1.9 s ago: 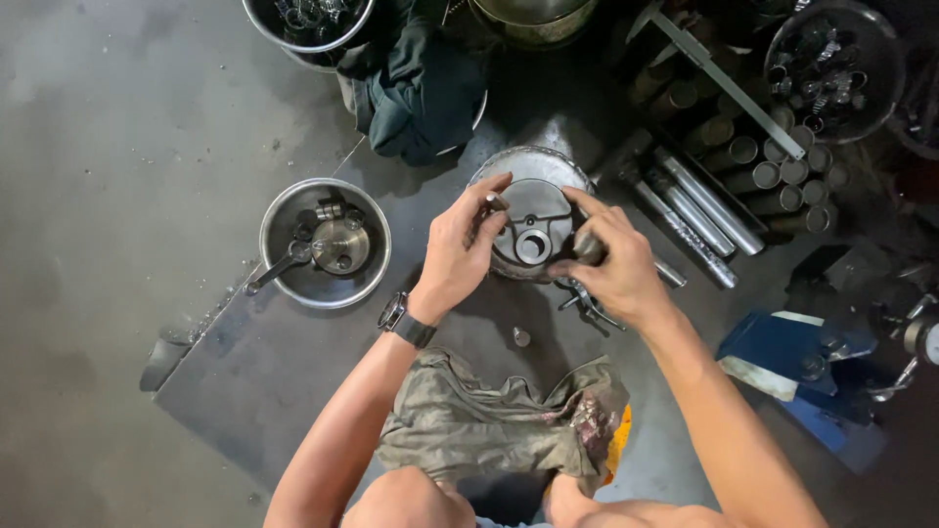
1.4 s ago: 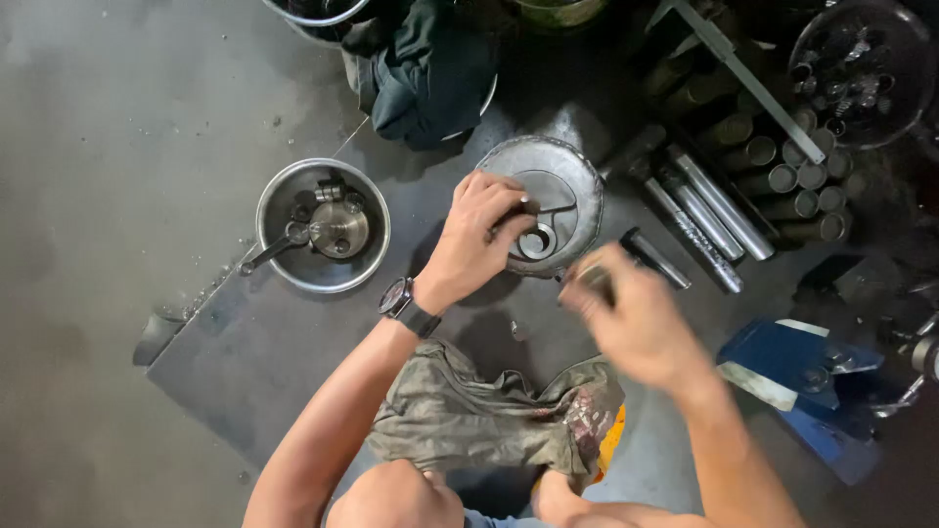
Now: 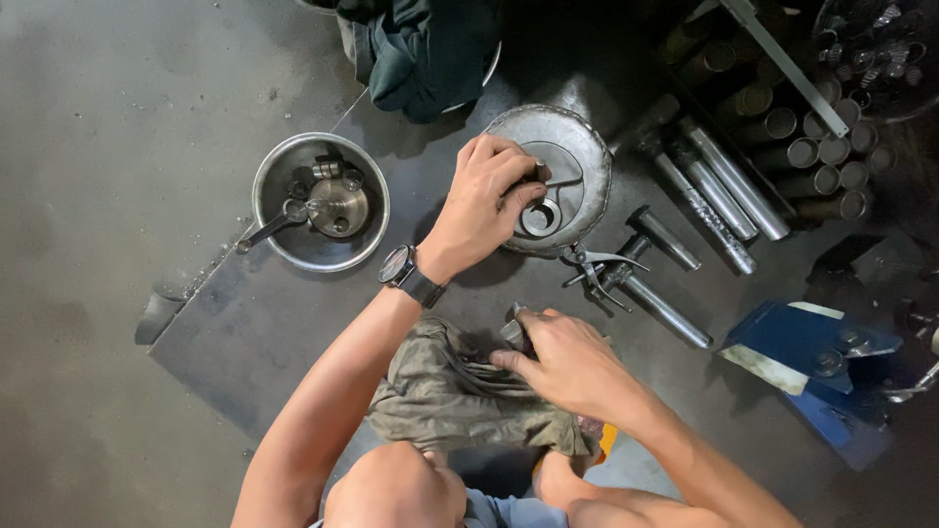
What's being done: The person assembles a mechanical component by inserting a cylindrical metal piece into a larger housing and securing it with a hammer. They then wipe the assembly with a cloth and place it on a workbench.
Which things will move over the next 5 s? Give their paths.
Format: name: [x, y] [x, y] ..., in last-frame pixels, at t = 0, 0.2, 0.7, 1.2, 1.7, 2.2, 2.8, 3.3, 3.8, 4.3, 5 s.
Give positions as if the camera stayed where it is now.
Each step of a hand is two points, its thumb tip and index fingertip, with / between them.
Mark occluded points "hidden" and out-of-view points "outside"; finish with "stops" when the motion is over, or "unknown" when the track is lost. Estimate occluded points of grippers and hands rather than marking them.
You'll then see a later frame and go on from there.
short ribbed metal rod: [516, 333] [516, 333] [613, 166] [636, 188] [604, 269] [587, 313] [587, 313] [564, 313] [653, 288] [626, 287] [670, 269]
left hand: [539, 191]/[537, 176] [540, 192]/[538, 177] [538, 200]/[550, 173] [520, 193]/[528, 171] [505, 266]/[500, 246] [636, 297]/[660, 249] [552, 251]/[560, 221] [570, 262]/[582, 233] [549, 252]/[556, 224] [549, 264]/[554, 234] [391, 274]/[385, 251]
right hand: [496, 357]/[528, 333] [496, 356]/[527, 334] [570, 174]/[584, 158] [585, 194]/[599, 184] [549, 305]/[566, 300] [708, 264]/[690, 261] [810, 235]/[827, 234] [551, 329]/[568, 314] [633, 316]/[646, 303] [603, 283]/[609, 255] [529, 335]/[529, 296]

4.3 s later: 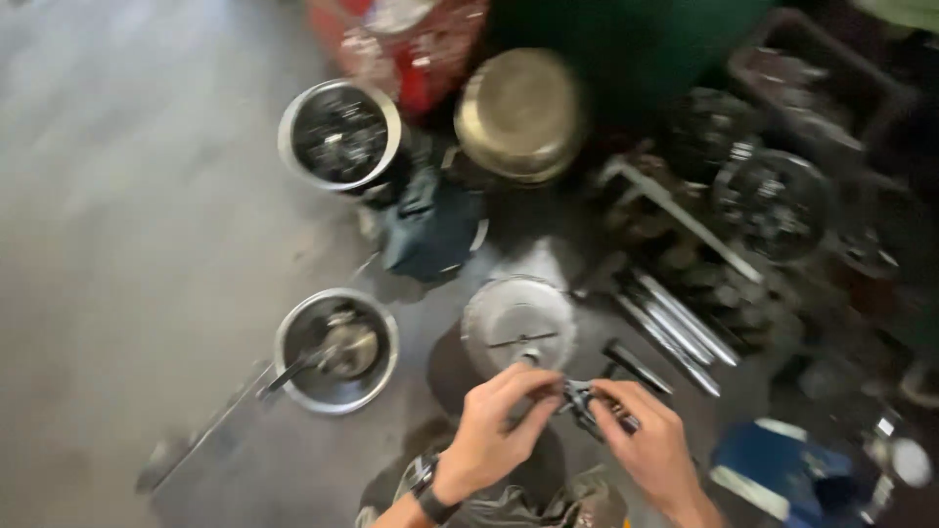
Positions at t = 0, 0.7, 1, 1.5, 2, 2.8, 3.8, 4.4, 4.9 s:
smooth steel cylindrical pin: [527, 435] [525, 438] [524, 439] [552, 400] [558, 415] [534, 456] [527, 470] stops
short ribbed metal rod: [616, 414] [657, 393] stops
left hand: [551, 399]/[552, 376] [412, 410]/[408, 389] [484, 381]/[482, 361] [532, 398]/[542, 372] [542, 429]/[539, 357] [533, 373]/[523, 281] [533, 361]/[515, 268] stops
right hand: [598, 409]/[599, 382] [537, 460]/[533, 420] [521, 453]/[527, 435] [558, 415]/[563, 377] [563, 432]/[572, 388] [532, 475]/[532, 441] [524, 496]/[522, 461] stops

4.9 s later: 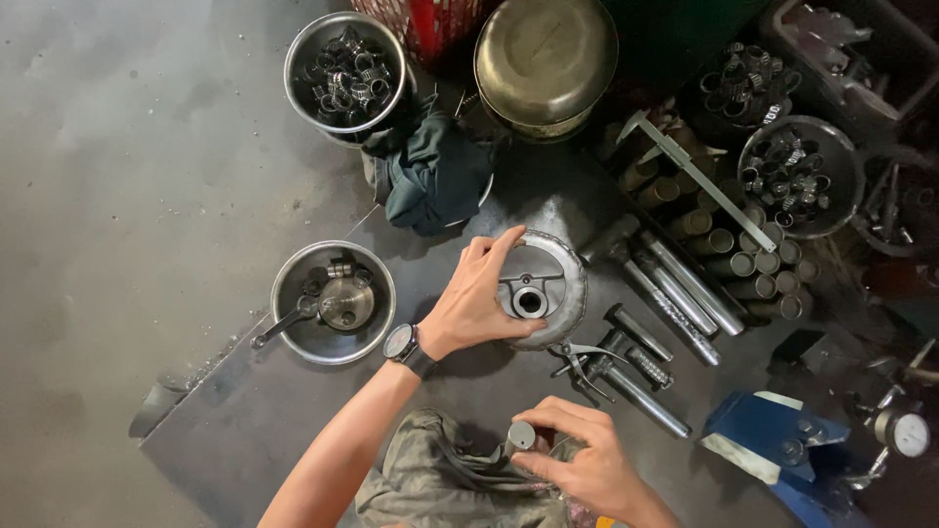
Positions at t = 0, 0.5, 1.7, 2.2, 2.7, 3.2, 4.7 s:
smooth steel cylindrical pin: [522, 436] [524, 428] [574, 346] [576, 346] [554, 320] [536, 322] [546, 326]
round steel disc housing with bore: [530, 282] [531, 282] [528, 298] [531, 295] [533, 298] [542, 308] [542, 308]
left hand: [536, 326]/[521, 226] [535, 325]/[521, 232] [527, 331]/[517, 244] [532, 326]/[517, 235] [529, 326]/[519, 247] [523, 324]/[529, 311] [533, 323]/[534, 303]
right hand: [518, 460]/[517, 428] [521, 452]/[519, 420] [564, 358]/[579, 323] [563, 360]/[581, 324] [540, 348]/[552, 311] [540, 341]/[546, 321] [563, 351]/[571, 340]

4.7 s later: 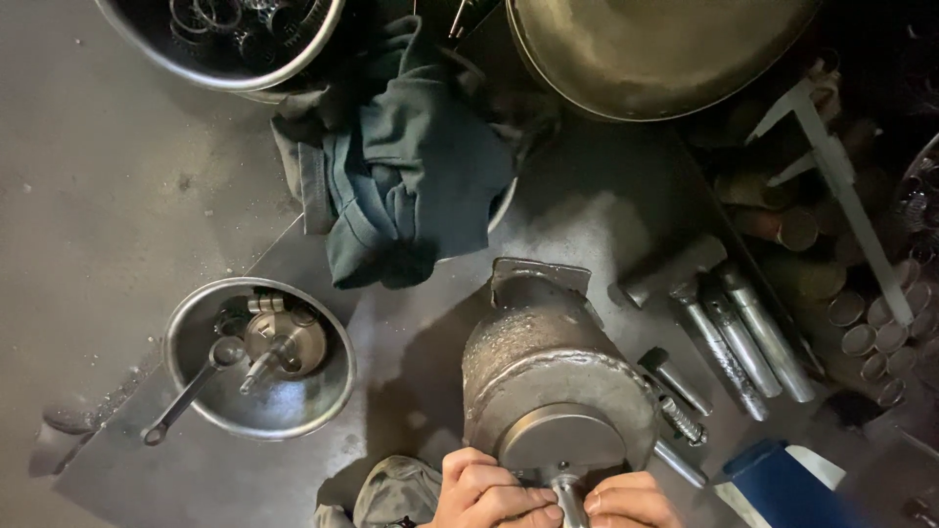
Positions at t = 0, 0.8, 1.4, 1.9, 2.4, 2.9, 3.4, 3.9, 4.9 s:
smooth steel cylindrical pin: [569, 503] [573, 500] [572, 499] [573, 501] [575, 501] [570, 522] outside outside outside
round steel disc housing with bore: [562, 447] [562, 447] [562, 447] [562, 447] [562, 447] [562, 447] [562, 447] [575, 477] [580, 474]
left hand: [551, 510]/[560, 502] [564, 510]/[567, 511] [566, 506]/[562, 507] [567, 506]/[563, 509] [564, 507]/[564, 508] [550, 519]/[555, 505] outside outside/[593, 490] outside/[575, 506]
right hand: [586, 524]/[601, 519] [584, 512]/[598, 519] [594, 513]/[604, 517] [600, 515]/[608, 513] [600, 510]/[611, 511] outside/[594, 527] outside outside outside

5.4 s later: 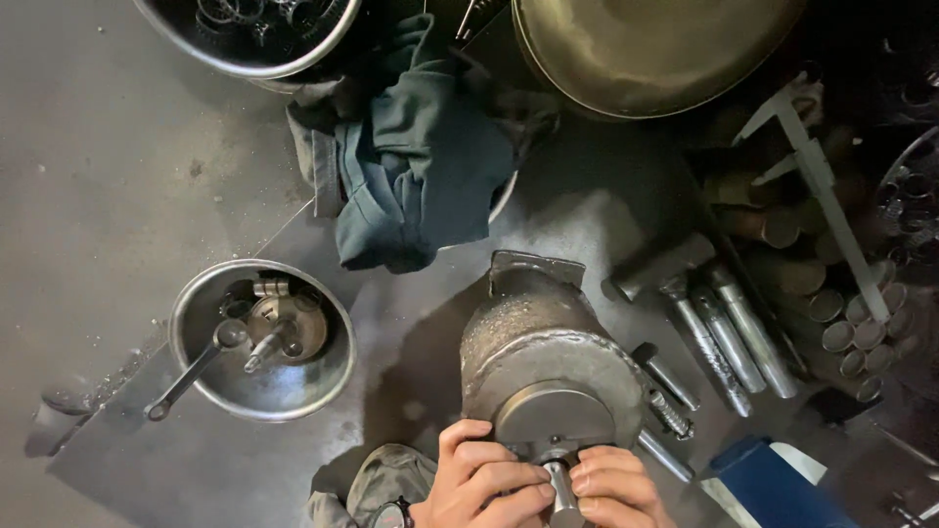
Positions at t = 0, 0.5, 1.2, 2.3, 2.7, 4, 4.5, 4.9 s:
smooth steel cylindrical pin: [563, 490] [568, 486] [567, 488] [570, 496] [576, 505] [540, 458] [547, 463] [562, 449]
steel hammer: [691, 320] [691, 320] [691, 320] [691, 320] [691, 320] [663, 331] [643, 327] [736, 518]
left hand: [548, 503]/[545, 487] [553, 492]/[550, 477] [548, 495]/[552, 479] [549, 499]/[560, 491] [550, 506]/[565, 496] [548, 522]/[566, 508] outside/[572, 518] [560, 524]/[564, 511]
right hand: [576, 513]/[590, 500] [583, 511]/[597, 494] [586, 516]/[597, 501] [588, 519]/[598, 511] outside/[601, 520] [707, 445]/[735, 425] [631, 393]/[639, 392] outside

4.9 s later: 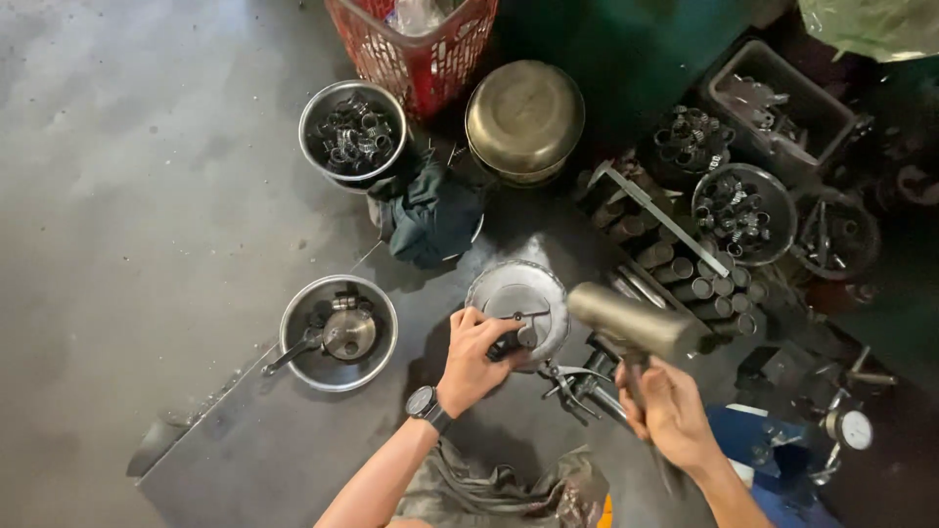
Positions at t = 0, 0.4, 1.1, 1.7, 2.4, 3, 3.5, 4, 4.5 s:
steel hammer: [637, 352] [551, 361] [616, 362] [676, 373] [804, 446] [649, 410] [612, 345] [560, 287] [573, 314]
left hand: [523, 352]/[518, 325] [515, 354]/[515, 324] [523, 358]/[521, 325] [520, 355]/[518, 331] [521, 358]/[524, 334] [529, 353]/[529, 327] [524, 357]/[517, 289] [522, 363]/[510, 293] [467, 295]/[442, 260]
right hand: [649, 373]/[617, 382] [570, 387]/[585, 386] [625, 403]/[615, 419] [645, 413]/[640, 427] [691, 484]/[661, 459] [645, 435]/[637, 455] [610, 380]/[624, 359] [559, 316]/[573, 308] [596, 394]/[604, 378]

